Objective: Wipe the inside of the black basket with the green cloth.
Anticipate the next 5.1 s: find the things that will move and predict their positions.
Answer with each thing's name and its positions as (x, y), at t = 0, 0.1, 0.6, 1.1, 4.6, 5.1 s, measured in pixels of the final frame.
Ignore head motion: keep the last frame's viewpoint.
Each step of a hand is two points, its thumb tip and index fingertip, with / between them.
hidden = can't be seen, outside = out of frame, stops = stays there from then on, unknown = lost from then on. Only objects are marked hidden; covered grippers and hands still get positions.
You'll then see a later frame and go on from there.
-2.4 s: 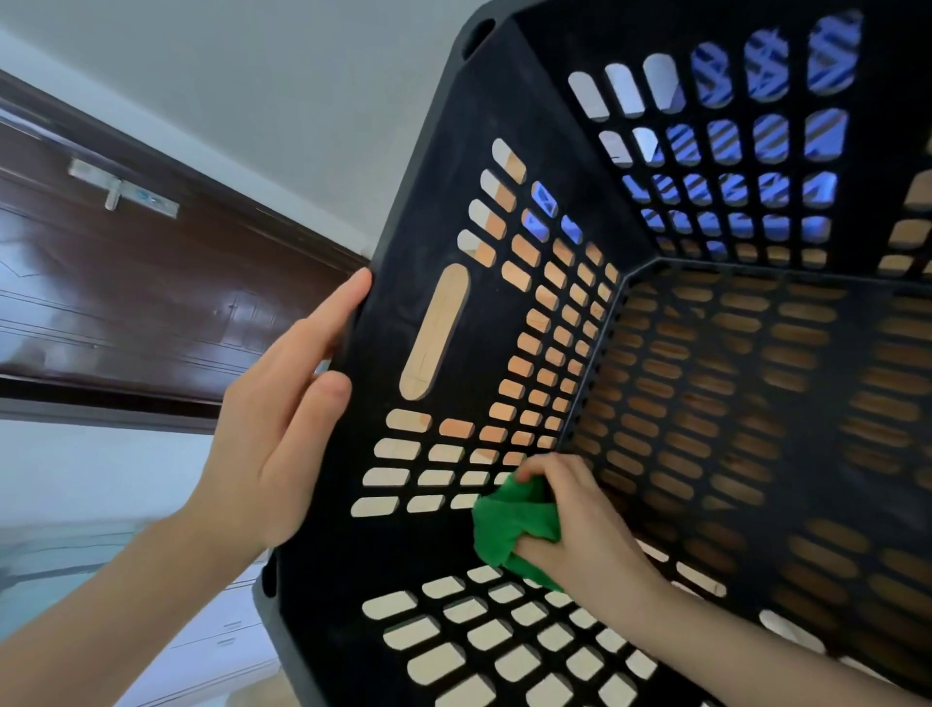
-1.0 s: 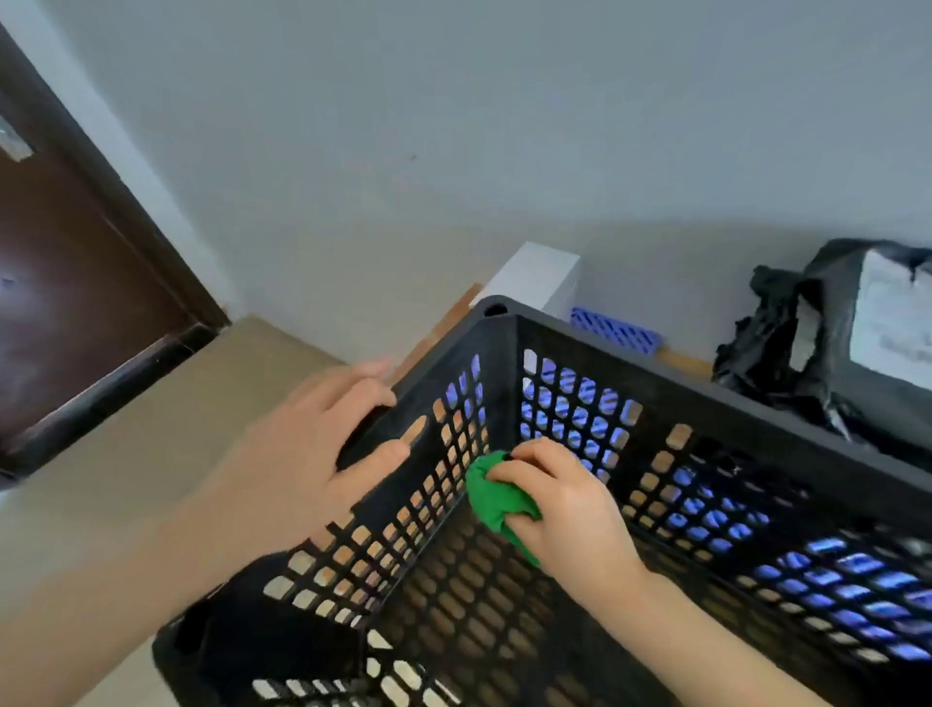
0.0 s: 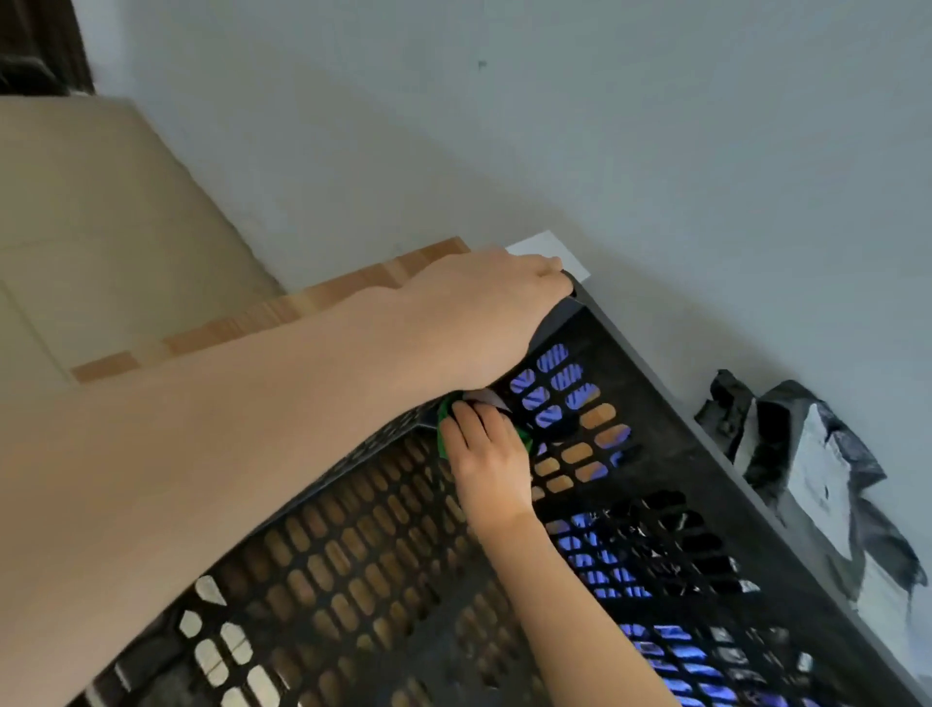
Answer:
green cloth with gray backing and black trim: (481, 420) (462, 431) (617, 361) (476, 461) hidden hidden
right hand: (465, 433)/(454, 427) (450, 452)/(440, 454) (599, 368)/(576, 371) (459, 505)/(453, 498) unknown

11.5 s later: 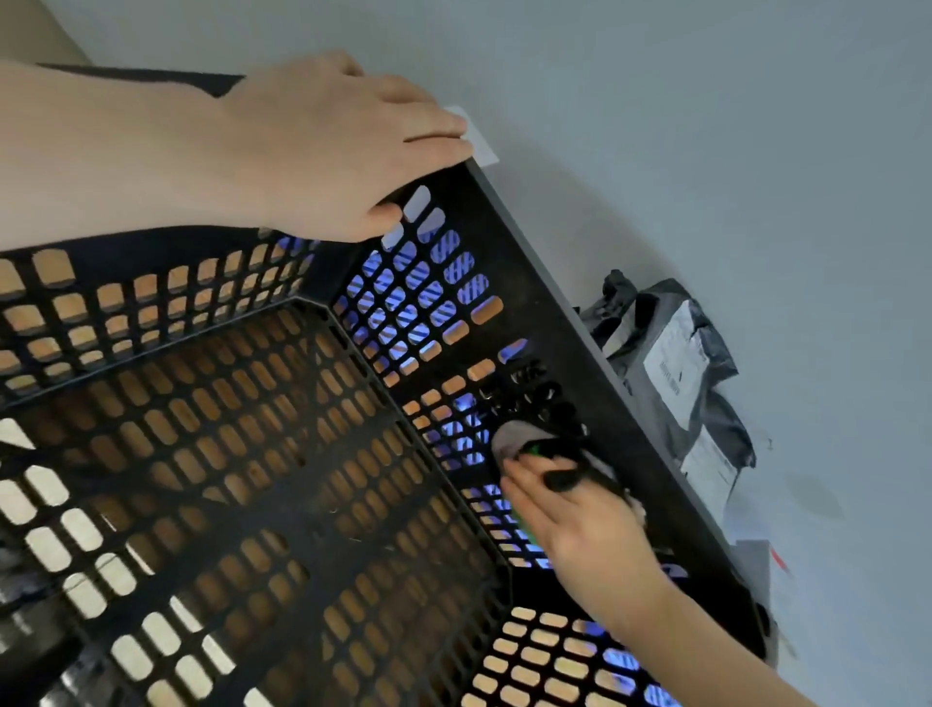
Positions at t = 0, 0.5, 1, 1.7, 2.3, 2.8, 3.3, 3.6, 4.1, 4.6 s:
green cloth with gray backing and black trim: hidden hidden (579, 343) (722, 591) (680, 578) (676, 519) (602, 441) (700, 572) (528, 583) (636, 579)

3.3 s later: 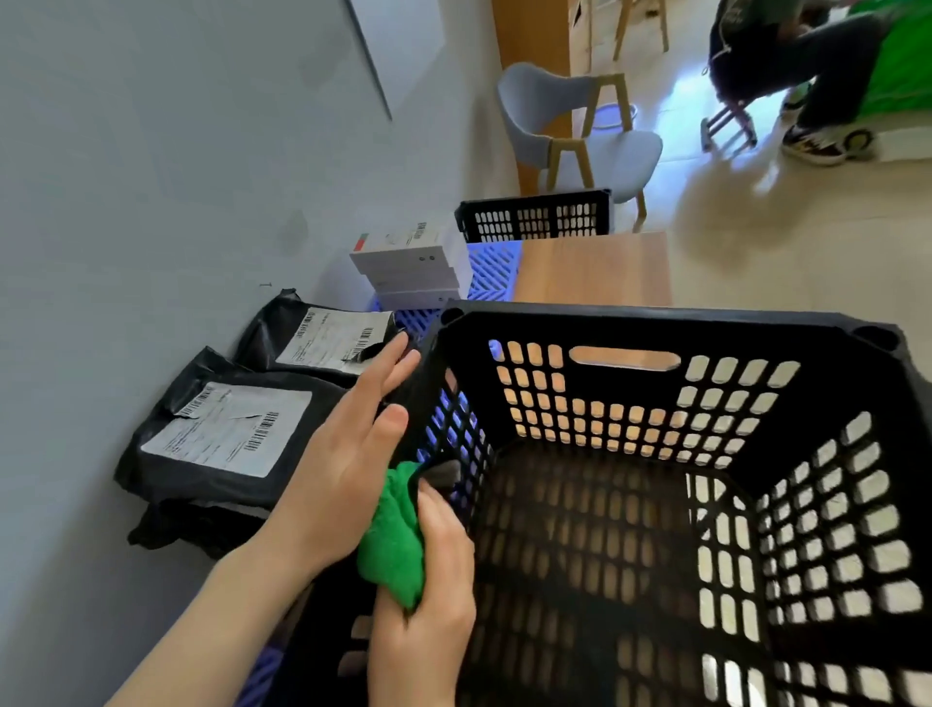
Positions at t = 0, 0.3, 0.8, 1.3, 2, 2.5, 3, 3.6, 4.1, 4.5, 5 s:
green cloth with gray backing and black trim: (399, 525) (444, 370) (500, 444) (465, 393) (455, 407) (452, 429) (470, 498) (464, 533) (467, 539) (475, 430) (470, 347)
left hand: (398, 404)/(411, 335) (412, 407)/(425, 336) (449, 417)/(463, 345) (449, 416)/(446, 338) (434, 401)/(438, 340) (432, 398)/(435, 341) (436, 402)/(436, 344) (440, 403)/(443, 343) (440, 408)/(446, 344) (449, 421)/(437, 342) (452, 425)/(437, 392)
right hand: (390, 557)/(411, 480) (441, 394)/(466, 341) (497, 461)/(507, 436) (466, 404)/(482, 370) (456, 425)/(473, 379) (447, 451)/(467, 403) (455, 539)/(482, 477) (456, 567)/(474, 510) (455, 584)/(475, 521) (475, 431)/(476, 405) (493, 371)/(463, 331)

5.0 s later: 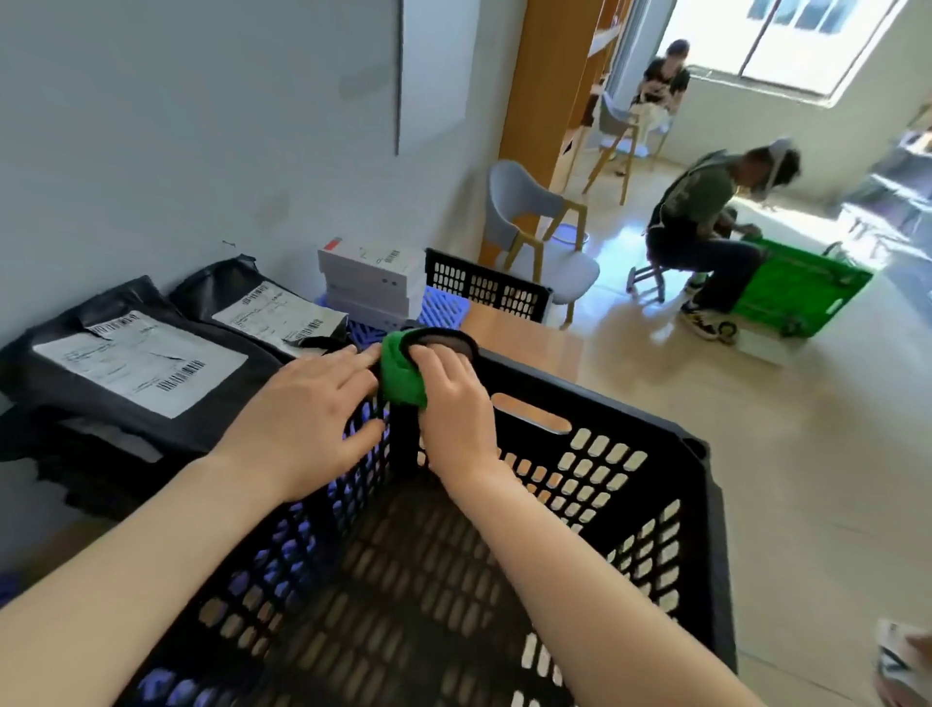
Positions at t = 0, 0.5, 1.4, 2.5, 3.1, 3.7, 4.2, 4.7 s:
green cloth with gray backing and black trim: (417, 364) (569, 408) (614, 418) (654, 453) (571, 556) (647, 497) (506, 400) (443, 414)
left hand: (386, 421)/(375, 393) (358, 417)/(379, 351) (364, 425)/(382, 367) (354, 425)/(378, 375) (358, 425)/(381, 376) (358, 427)/(378, 375) (358, 425)/(380, 373) (354, 420)/(378, 372)
right hand: (429, 391)/(416, 350) (602, 445)/(563, 407) (618, 447)/(605, 446) (674, 462)/(651, 473) (578, 556)/(571, 549) (652, 500)/(638, 498) (531, 414)/(494, 399) (444, 456)/(437, 449)

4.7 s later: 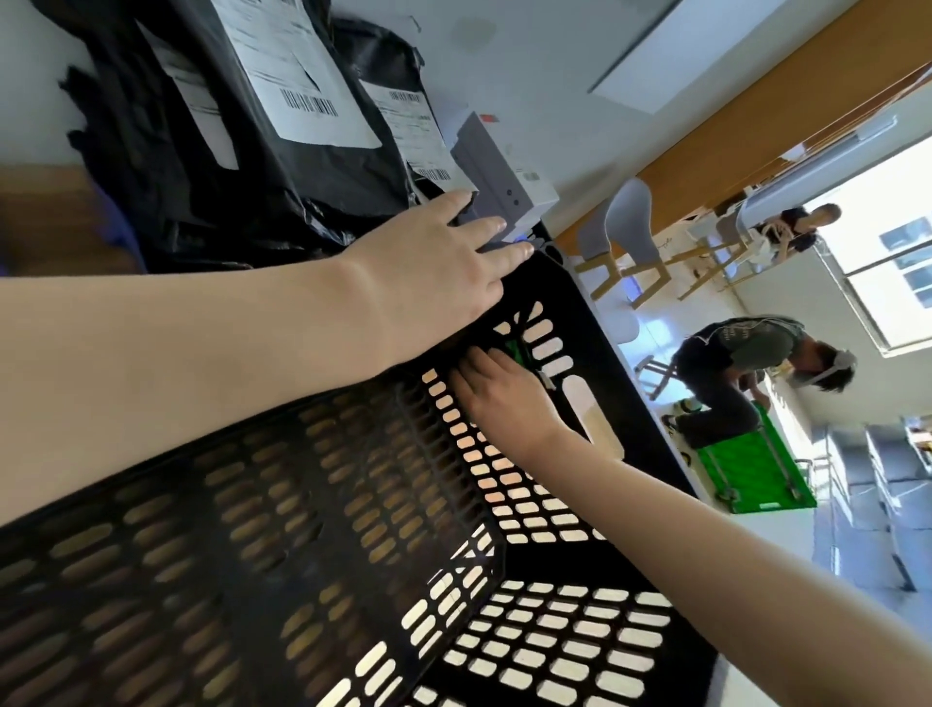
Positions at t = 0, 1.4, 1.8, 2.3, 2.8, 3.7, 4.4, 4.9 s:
green cloth with gray backing and black trim: (498, 356) (487, 404) (537, 413) (479, 443) (489, 468) (557, 496) (656, 534) (511, 551)
right hand: (472, 393)/(467, 381) (494, 465)/(488, 446) (547, 484)/(528, 450) (488, 481)/(479, 467) (496, 491)/(481, 475) (572, 528)/(558, 513) (693, 591)/(681, 594) (517, 575)/(528, 559)

